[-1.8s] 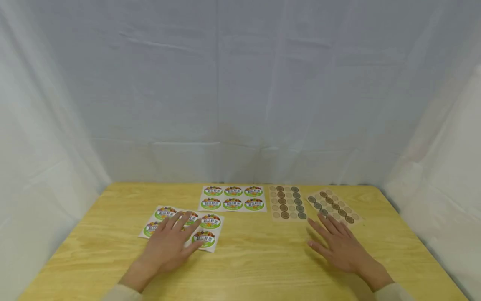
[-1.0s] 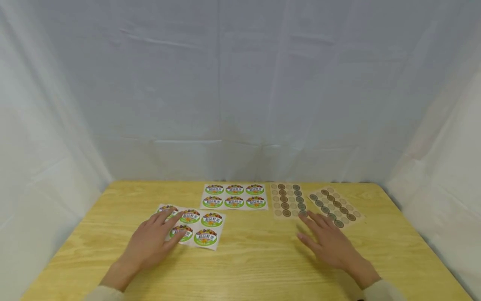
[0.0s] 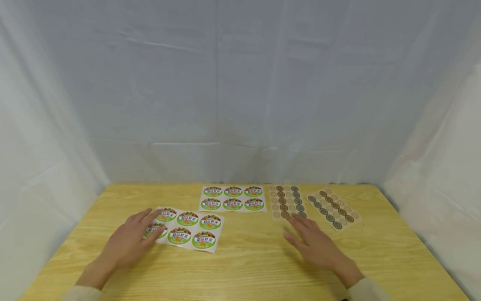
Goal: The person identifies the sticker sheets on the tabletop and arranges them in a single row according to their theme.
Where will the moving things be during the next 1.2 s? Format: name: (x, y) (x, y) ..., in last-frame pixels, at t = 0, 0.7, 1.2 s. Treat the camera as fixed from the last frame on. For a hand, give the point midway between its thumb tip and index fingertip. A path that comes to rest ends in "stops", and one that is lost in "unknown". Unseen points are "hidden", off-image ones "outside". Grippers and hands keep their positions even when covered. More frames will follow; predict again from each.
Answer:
left hand: (160, 217) (152, 208) (152, 209)
right hand: (277, 221) (249, 215) (226, 217)

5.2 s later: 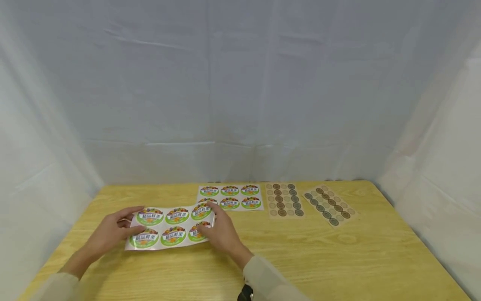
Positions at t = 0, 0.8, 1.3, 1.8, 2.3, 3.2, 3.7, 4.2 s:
white sheet of green fruit stickers: (174, 227) (135, 251) (128, 260) stops
left hand: (142, 215) (103, 236) (94, 247) stops
right hand: (197, 211) (165, 234) (157, 245) (157, 247) (156, 252) (155, 255) (157, 254) (162, 247)

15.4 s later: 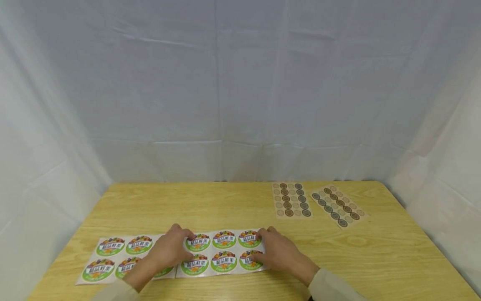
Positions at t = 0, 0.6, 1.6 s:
left hand: (190, 247) (192, 246) (201, 219)
right hand: (247, 246) (247, 244) (261, 223)

